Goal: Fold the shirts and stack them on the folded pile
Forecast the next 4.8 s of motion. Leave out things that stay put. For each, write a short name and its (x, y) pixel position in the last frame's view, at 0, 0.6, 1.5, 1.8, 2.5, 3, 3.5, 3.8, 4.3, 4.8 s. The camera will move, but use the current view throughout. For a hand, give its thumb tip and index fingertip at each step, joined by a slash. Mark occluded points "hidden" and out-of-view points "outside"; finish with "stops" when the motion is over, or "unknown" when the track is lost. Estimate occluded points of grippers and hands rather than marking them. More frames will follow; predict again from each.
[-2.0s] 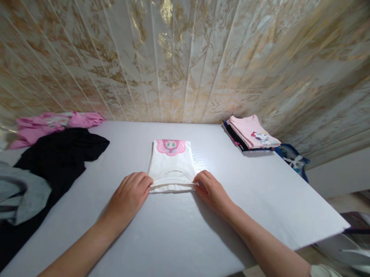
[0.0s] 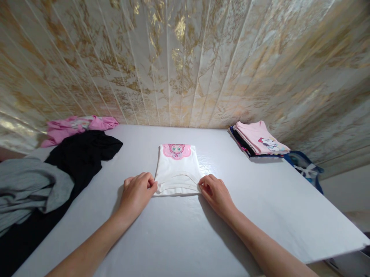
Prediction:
white shirt with pink cartoon print: (177, 168) (178, 168) (178, 169) (176, 178) (186, 171) stops
left hand: (155, 183)/(151, 188) (158, 181)/(155, 189) (172, 191)/(172, 184) (173, 185)/(170, 180) (173, 160)/(177, 155) (173, 192)/(185, 184) (187, 209)/(186, 181) (182, 171)/(181, 159) (178, 167)/(173, 155) (179, 167)/(174, 157)
right hand: (203, 187)/(200, 188) (202, 185)/(195, 185) (197, 192)/(196, 191) (180, 227)/(170, 215) (176, 205)/(170, 190) (195, 206)/(190, 184) (190, 203)/(188, 182) (188, 176)/(186, 166) (184, 152)/(181, 146) (169, 145)/(169, 146)

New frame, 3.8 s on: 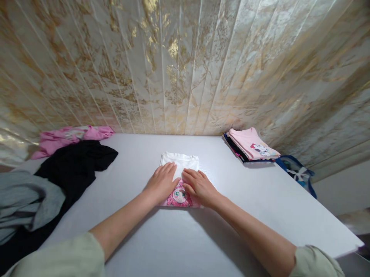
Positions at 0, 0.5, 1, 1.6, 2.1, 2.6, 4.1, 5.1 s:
left hand: (178, 180)/(176, 167) (174, 175)/(169, 163) (175, 175)/(170, 165) (170, 173)/(164, 163) (167, 171)/(160, 158) (168, 171)/(163, 162) (200, 188)/(198, 175) (174, 168)/(170, 158)
right hand: (183, 185)/(181, 174) (180, 159)/(176, 154) (165, 153)/(164, 154) (164, 153)/(162, 154) (164, 153)/(162, 154) (164, 152)/(163, 148) (200, 153)/(196, 152) (207, 154)/(181, 157)

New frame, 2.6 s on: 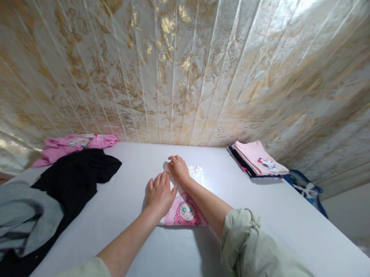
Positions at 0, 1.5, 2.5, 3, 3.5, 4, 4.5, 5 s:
left hand: (174, 185)/(169, 174) (209, 206)/(206, 190) (180, 182)/(176, 171) (181, 181)/(175, 170) (180, 180)/(177, 170) (189, 231)/(189, 202) (188, 215)/(184, 195) (183, 194)/(176, 180)
right hand: (170, 163)/(169, 160) (207, 166)/(203, 165) (232, 182)/(202, 182) unknown

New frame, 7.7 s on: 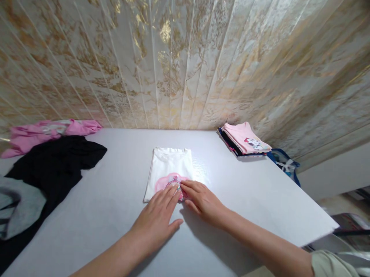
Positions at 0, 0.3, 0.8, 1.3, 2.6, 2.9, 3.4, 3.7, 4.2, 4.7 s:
white shirt with pink cartoon print: (171, 172) (171, 172) (171, 173) (172, 173) (171, 174) (171, 174) (173, 177) (175, 183) (183, 186) (197, 178)
left hand: (178, 216)/(180, 192) (175, 214)/(181, 193) (183, 198)/(182, 195) (182, 192)/(181, 196) (156, 161)/(155, 153) (149, 170)/(148, 166) (161, 174)/(154, 175) (161, 179)/(154, 182) (180, 182)/(178, 181) (199, 176)/(195, 180)
right hand: (186, 199)/(179, 184) (195, 207)/(187, 190) (192, 198)/(188, 193) (193, 199)/(189, 193) (185, 164)/(185, 153) (196, 168)/(195, 163) (192, 173)/(195, 173) (191, 175)/(196, 176) (188, 175)/(185, 177) (191, 184)/(195, 182)

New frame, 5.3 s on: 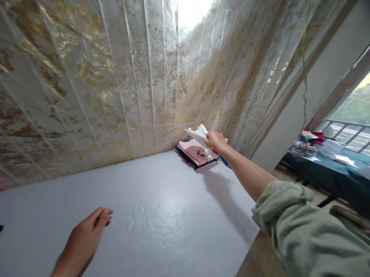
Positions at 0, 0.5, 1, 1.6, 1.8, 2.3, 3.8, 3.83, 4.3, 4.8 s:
white shirt with pink cartoon print: (203, 139) (198, 140) (198, 148) stops
right hand: (206, 140)/(207, 140) (200, 141)/(201, 142) (206, 142)/(203, 139) (214, 149)/(213, 150) (217, 146)/(216, 148) (203, 147)/(203, 150) (197, 149)/(200, 148) (196, 150)/(200, 149) (193, 145)/(199, 143) (192, 143)/(198, 143)

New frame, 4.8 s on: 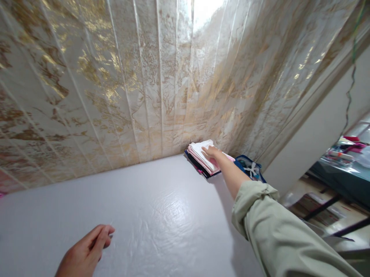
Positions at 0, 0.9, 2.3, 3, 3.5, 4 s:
left hand: (108, 231)/(110, 234) (108, 231)/(111, 232) outside unknown
right hand: (202, 147)/(208, 147) (225, 156)/(227, 155) (144, 261)/(136, 250) (144, 263)/(135, 254) outside/(79, 242) (160, 226)/(161, 229)

